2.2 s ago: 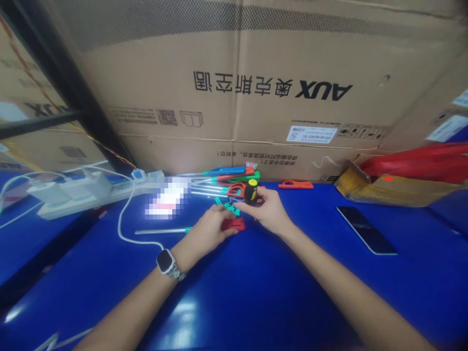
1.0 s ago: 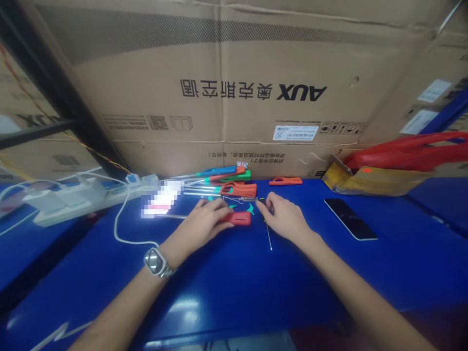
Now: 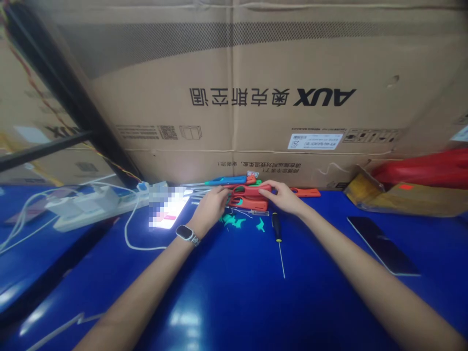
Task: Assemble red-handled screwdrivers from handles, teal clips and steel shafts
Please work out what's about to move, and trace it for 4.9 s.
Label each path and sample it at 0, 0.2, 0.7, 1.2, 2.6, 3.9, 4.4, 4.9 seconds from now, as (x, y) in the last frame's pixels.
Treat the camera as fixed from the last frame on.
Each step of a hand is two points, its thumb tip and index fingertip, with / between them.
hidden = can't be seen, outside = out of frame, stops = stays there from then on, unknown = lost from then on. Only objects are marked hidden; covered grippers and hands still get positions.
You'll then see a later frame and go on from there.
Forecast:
assembled red-handled tool with steel shaft: (249, 192) (245, 193) (246, 203) stops
red handle half shell: (307, 194) (307, 194) (307, 194) (307, 192) (244, 207) (240, 239) (242, 246) (242, 246)
red handle half shell: (307, 192) (307, 192) (307, 192) (308, 189) (247, 203) (244, 209) (233, 233) (223, 235)
left hand: (225, 197)/(233, 194) (224, 197)/(230, 194) (231, 200)/(235, 198) (287, 196)/(289, 192) (243, 203)/(242, 196) (225, 234)/(224, 231) (228, 242)/(230, 219) (213, 241)/(216, 229)
right hand: (259, 190)/(257, 190) (255, 192)/(254, 191) (268, 189)/(264, 190) (311, 207)/(305, 199) (257, 219)/(257, 215) (252, 202)/(255, 213) (241, 220)/(244, 233) (240, 253)/(243, 239)

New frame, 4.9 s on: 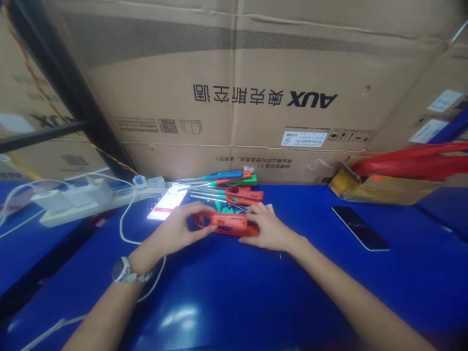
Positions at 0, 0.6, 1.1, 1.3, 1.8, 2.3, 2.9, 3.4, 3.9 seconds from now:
red handle half shell: (225, 222) (235, 187) stops
steel shaft with attached wires: hidden hidden hidden hidden hidden hidden (219, 191) (214, 201) (211, 197)
left hand: (216, 227)/(218, 217) (231, 241)/(230, 230) (213, 214)/(215, 215) (212, 206)/(216, 206) (212, 200)/(218, 201) (215, 194)/(219, 194) (214, 192)/(217, 191) (216, 203)/(214, 199) (216, 196)/(213, 194)
right hand: (240, 240)/(242, 228) (237, 190)/(239, 187) (245, 200)/(242, 200) (251, 209)/(249, 210) (252, 211)/(251, 211) (248, 211)/(247, 206) (248, 209)/(247, 208) (251, 214)/(248, 211) (235, 209)/(238, 207)

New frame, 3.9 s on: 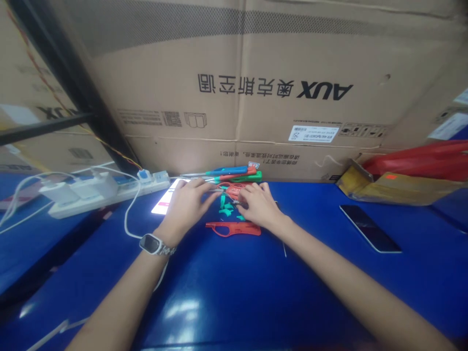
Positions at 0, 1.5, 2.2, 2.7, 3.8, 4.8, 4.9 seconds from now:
steel shaft with attached wires: (215, 192) (213, 212) (190, 219) (186, 220) (189, 219) (183, 220) (181, 221)
left hand: (220, 192)/(217, 190) (213, 208)/(195, 221) (231, 211)/(234, 206) (229, 209)/(229, 207) (234, 209)/(233, 211) (229, 218)/(224, 210) (223, 218)/(224, 210)
right hand: (239, 205)/(242, 203) (246, 208)/(242, 203) (241, 216)/(234, 209) (244, 213)/(238, 210) (233, 205)/(234, 214) (237, 214)/(239, 207) (240, 210)/(241, 203)

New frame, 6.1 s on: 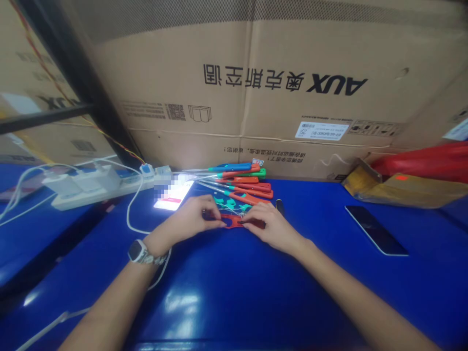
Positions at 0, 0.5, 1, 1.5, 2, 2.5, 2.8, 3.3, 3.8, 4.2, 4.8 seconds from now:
steel shaft with attached wires: (209, 214) (205, 212) (194, 214) (180, 217) (186, 215) (186, 215) (186, 215) (186, 216) (180, 215) stops
teal clip: hidden hidden hidden (228, 201) (236, 204) (238, 204) (238, 205) (235, 208) (228, 208) hidden hidden
left hand: (226, 223)/(220, 222) (210, 194)/(214, 193) (219, 200)/(223, 198) (228, 195)/(236, 194) (241, 205)/(241, 205) (242, 206)/(244, 207) (243, 207)/(244, 209) (243, 211)/(243, 210) (232, 214)/(233, 208) (230, 220)/(231, 222) (239, 220)/(242, 212)
right hand: (244, 225)/(240, 224) (247, 218)/(243, 217) (246, 217)/(243, 213) (247, 206)/(245, 193) (249, 203)/(251, 201) (251, 201)/(250, 199) (250, 202)/(248, 201) (249, 202)/(250, 204) (248, 206)/(245, 203) (245, 210)/(246, 209) (239, 215)/(241, 214)

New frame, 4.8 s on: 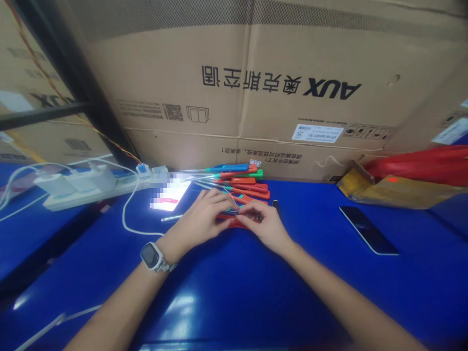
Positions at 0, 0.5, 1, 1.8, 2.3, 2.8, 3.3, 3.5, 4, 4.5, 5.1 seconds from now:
steel shaft with attached wires: (178, 217) (180, 216) (179, 218) (175, 218) (176, 218) (176, 217) (177, 217) (209, 214) (209, 214) (197, 215) (178, 217)
left hand: (236, 221)/(239, 213) (232, 219)/(229, 224) (235, 205)/(223, 220) (225, 219)/(224, 224) (225, 225)/(228, 225) (224, 225)/(228, 227) (222, 214)/(224, 216) (213, 205)/(213, 205) (195, 202)/(195, 202) (220, 206)/(221, 207) (229, 210)/(231, 211)
right hand: (236, 216)/(238, 214) (239, 223)/(234, 226) (240, 221)/(237, 214) (239, 224)/(239, 226) (239, 227)/(238, 229) (241, 229)/(234, 225) (257, 212)/(253, 213) (253, 214)/(249, 215) (213, 194)/(214, 198) (240, 192)/(238, 192) (244, 202)/(244, 203)

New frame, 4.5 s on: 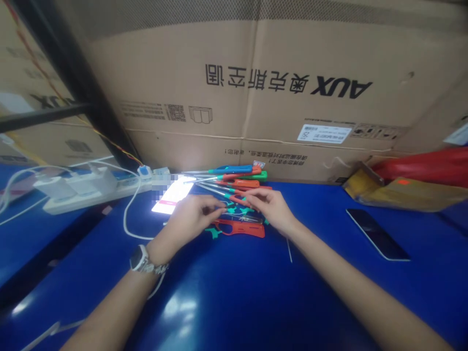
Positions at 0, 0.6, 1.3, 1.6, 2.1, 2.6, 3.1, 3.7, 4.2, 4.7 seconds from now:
steel shaft with attached wires: (201, 218) (182, 221) (180, 222) (177, 222) (173, 223) (178, 222) (182, 221) (183, 221) (185, 221) (209, 217)
teal clip: (214, 232) (214, 232) (214, 232) (214, 233) (230, 211) (235, 211) (241, 210) (233, 218) (234, 222) (234, 224)
left hand: (224, 209)/(225, 210) (234, 213)/(236, 214) (235, 218)/(237, 218) (218, 240)/(216, 225) (232, 216)/(234, 210) (237, 216)/(235, 202) (243, 216)/(232, 195) (239, 223)/(237, 212) (238, 226)/(240, 217) (223, 217)/(224, 216)
right hand: (245, 195)/(243, 194) (250, 205)/(249, 206) (244, 215)/(246, 215) (246, 216)/(249, 218) (245, 215)/(247, 215) (244, 216)/(245, 213) (246, 218)/(246, 216) (241, 226)/(238, 227) (250, 235)/(235, 229) (250, 238)/(236, 227)

